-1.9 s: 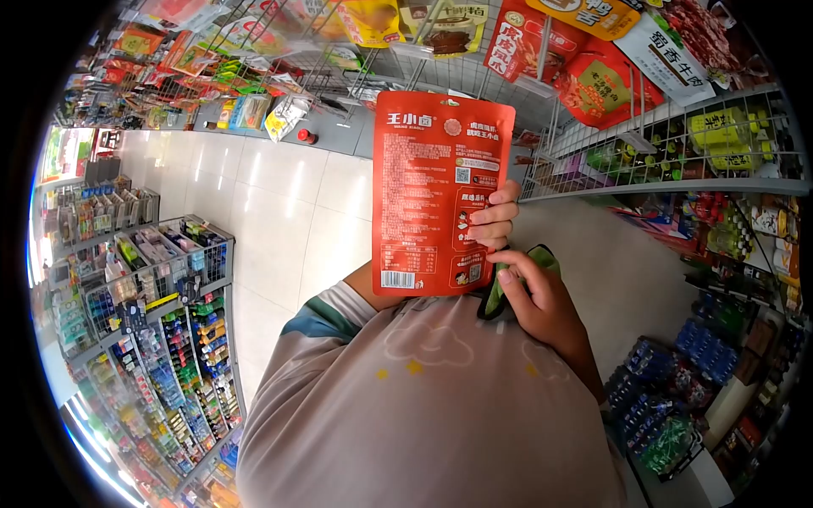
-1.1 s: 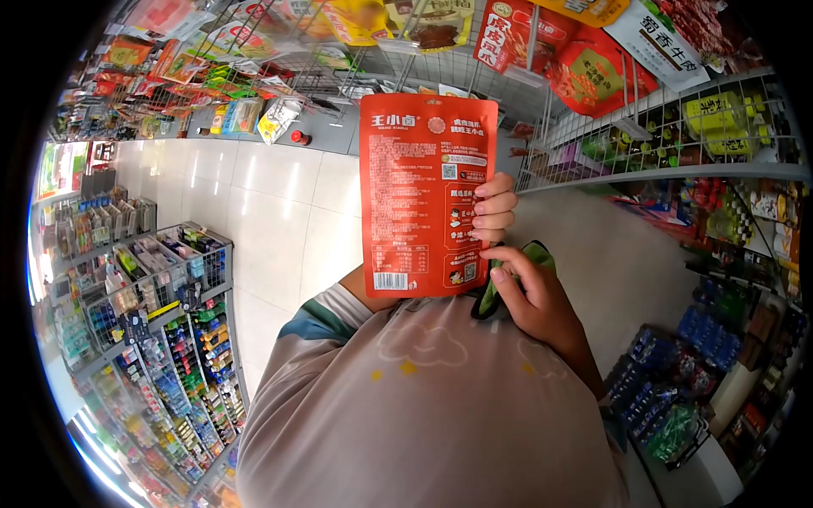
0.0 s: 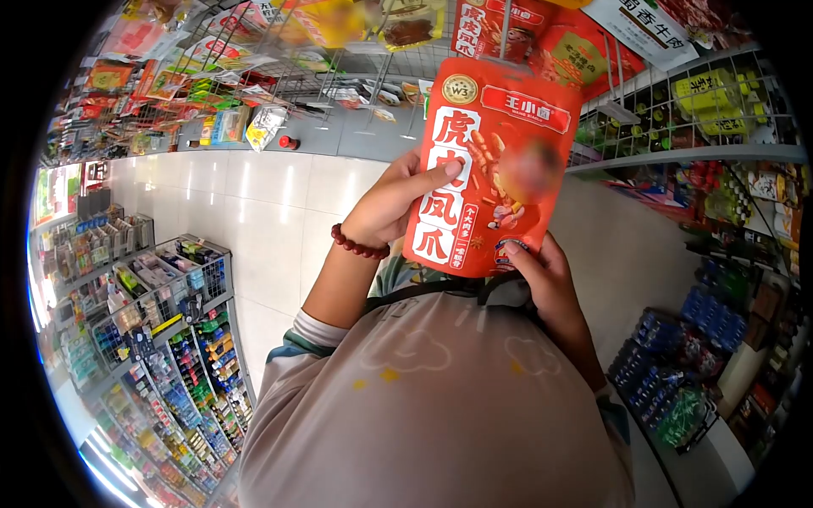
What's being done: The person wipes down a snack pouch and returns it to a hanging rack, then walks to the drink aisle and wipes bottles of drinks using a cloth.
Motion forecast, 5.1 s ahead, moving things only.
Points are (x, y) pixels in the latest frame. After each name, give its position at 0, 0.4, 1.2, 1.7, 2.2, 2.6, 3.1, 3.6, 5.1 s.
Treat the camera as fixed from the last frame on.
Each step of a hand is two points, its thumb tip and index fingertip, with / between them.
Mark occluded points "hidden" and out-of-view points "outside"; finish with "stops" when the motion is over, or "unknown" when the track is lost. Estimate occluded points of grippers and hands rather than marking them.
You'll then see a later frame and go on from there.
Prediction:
red chicken-feet snack pouch: (493, 169) (484, 172) (483, 188) (482, 190) (482, 180) (478, 175) (463, 179) (442, 182) (306, 164)
green and gray cleaning cloth: (506, 287) (515, 287) (523, 279) (524, 280) (523, 274) (524, 268) (570, 245) (554, 241) hidden
left hand: (453, 163)/(464, 153) (470, 194)/(480, 159) (474, 219)/(482, 204) (471, 212)/(480, 197) (466, 198)/(473, 191) (464, 197)/(465, 194) (446, 199)/(453, 196) (417, 199)/(433, 187) (273, 177)/(293, 168)
right hand: (514, 242)/(507, 227) (514, 243)/(507, 231) (523, 233)/(512, 226) (524, 232)/(513, 224) (523, 226)/(512, 218) (523, 220)/(512, 214) (611, 194)/(584, 194) (584, 186)/(561, 188) (336, 190)/(343, 171)

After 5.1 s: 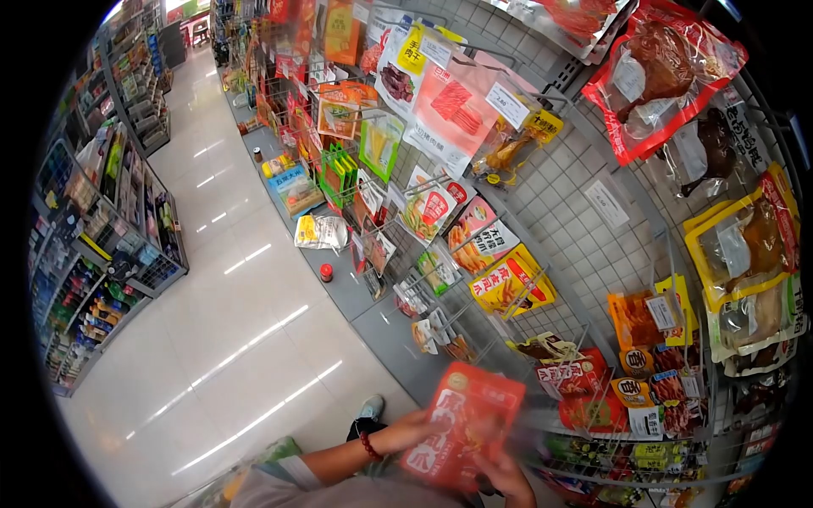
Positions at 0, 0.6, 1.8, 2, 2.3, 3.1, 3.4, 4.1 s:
red chicken-feet snack pouch: (465, 427) (460, 414) (512, 452) (519, 468) (525, 495) outside outside outside
green and gray cleaning cloth: hidden (471, 489) outside outside outside outside outside outside
left hand: (448, 424)/(455, 423) (444, 407)/(451, 408) (501, 445)/(501, 443) (510, 452)/(513, 452) (524, 492)/(525, 487) outside outside outside
right hand: (478, 458)/(476, 442) (471, 455)/(465, 450) (513, 480)/(505, 472) (520, 497)/(512, 489) outside outside outside outside

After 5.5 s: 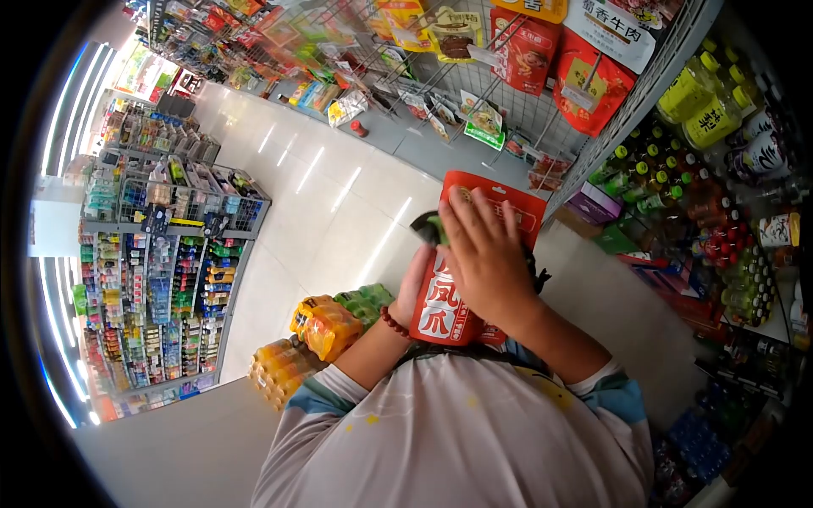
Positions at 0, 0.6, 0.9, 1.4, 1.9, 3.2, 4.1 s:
red chicken-feet snack pouch: (475, 260) (478, 260) (464, 254) (459, 244) (446, 229) (448, 239) (404, 248)
green and gray cleaning cloth: (464, 237) (472, 209) (437, 272) (425, 269) (435, 283) (537, 255) (413, 306)
left hand: (423, 242)/(466, 232) (427, 234)/(478, 229) (402, 239)/(440, 220) (424, 219)/(460, 224) (405, 215)/(443, 210) (404, 238)/(428, 226) (424, 227)/(445, 232)
right hand: (444, 253)/(441, 208) (450, 209)/(455, 175) (428, 300)/(422, 259) (426, 292)/(427, 271) (445, 302)/(446, 281) (544, 244)/(537, 229) (428, 329)/(422, 309)

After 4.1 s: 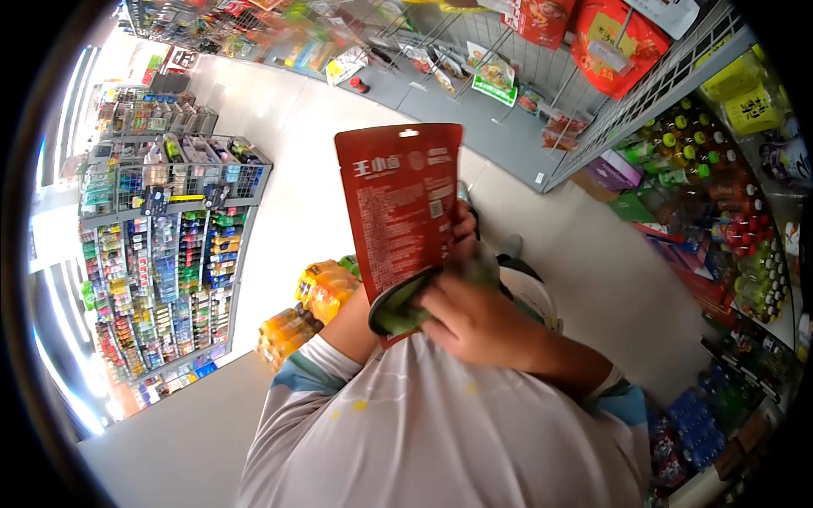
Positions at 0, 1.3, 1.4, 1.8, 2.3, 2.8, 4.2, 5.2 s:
red chicken-feet snack pouch: (403, 226) (354, 233) (390, 230) (437, 204) (439, 200) (438, 194) (450, 55) (478, 47)
green and gray cleaning cloth: (413, 300) (450, 303) (442, 296) (469, 314) (476, 312) (474, 303) (461, 129) (462, 129)
left hand: (426, 202)/(451, 206) (367, 218)/(414, 199) (375, 196)/(405, 196) (410, 236)/(417, 206) (420, 244)/(426, 216) (421, 235)/(425, 209) (424, 74)/(432, 73) (455, 57)/(462, 54)
right hand: (430, 326)/(423, 305) (469, 258)/(459, 268) (452, 271)/(437, 255) (471, 274)/(465, 249) (478, 270)/(469, 252) (475, 265)/(465, 243) (484, 109)/(491, 106) (489, 119)/(490, 122)

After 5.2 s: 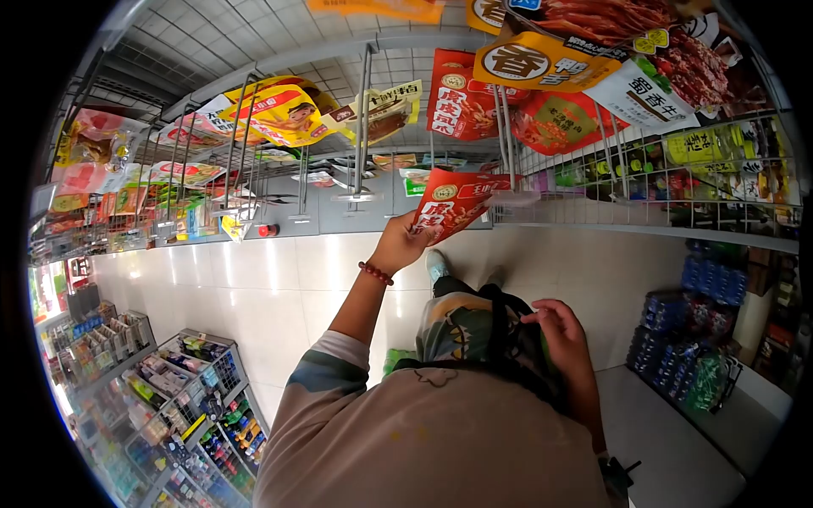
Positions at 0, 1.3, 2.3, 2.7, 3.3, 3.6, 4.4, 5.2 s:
red chicken-feet snack pouch: (455, 204) (485, 163) stops
green and gray cleaning cloth: (523, 328) (518, 330) (596, 343) (611, 351) (624, 339) (600, 357) (515, 375) (527, 366)
left hand: (440, 230)/(440, 218) (433, 221)/(430, 206) (593, 347)/(583, 318) (598, 360)/(591, 346) (620, 344)/(621, 335) (589, 360)/(596, 352) (484, 367)/(480, 367) (501, 364)/(498, 361)
right hand: (543, 312)/(536, 304) (539, 319)/(532, 314) (608, 333)/(599, 328) (621, 350)/(614, 348) (631, 347)/(618, 321) (602, 357)/(589, 331) (516, 383)/(504, 354) (552, 345)/(545, 322)

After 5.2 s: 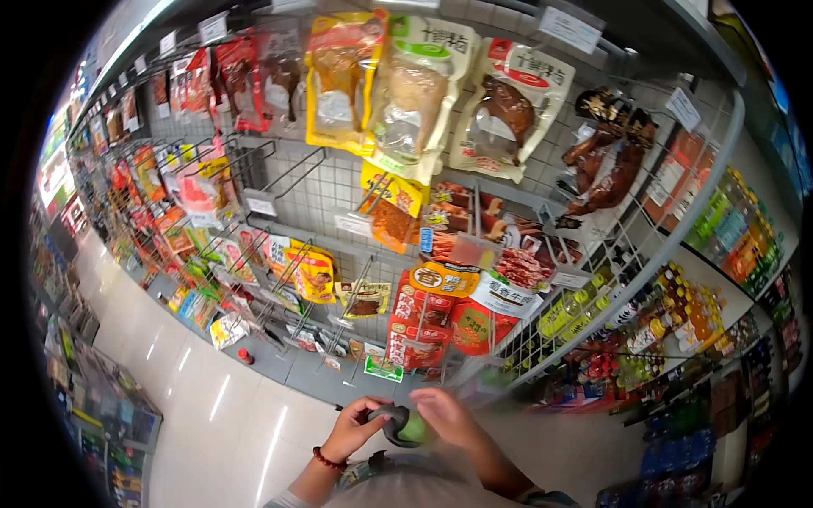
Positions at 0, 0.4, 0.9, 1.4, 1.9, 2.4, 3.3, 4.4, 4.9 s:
green and gray cleaning cloth: (404, 425) (400, 431) (406, 439) (412, 441) (433, 452) (486, 457) (467, 464) (538, 478) (605, 500)
left hand: (387, 418)/(385, 413) (391, 435)/(388, 429) (396, 441)/(393, 436) (397, 441)/(395, 440) (416, 447)/(415, 446) (474, 454)/(475, 449) (452, 460)/(452, 456) (530, 475)/(533, 471) (603, 492)/(605, 488)
right hand: (418, 407)/(416, 394) (441, 407)/(439, 398) (441, 413)/(440, 400) (443, 414)/(442, 403) (459, 427)/(461, 414) (512, 443)/(513, 431) (489, 469)/(495, 459) (561, 490)/(565, 482) (609, 507)/(611, 503)

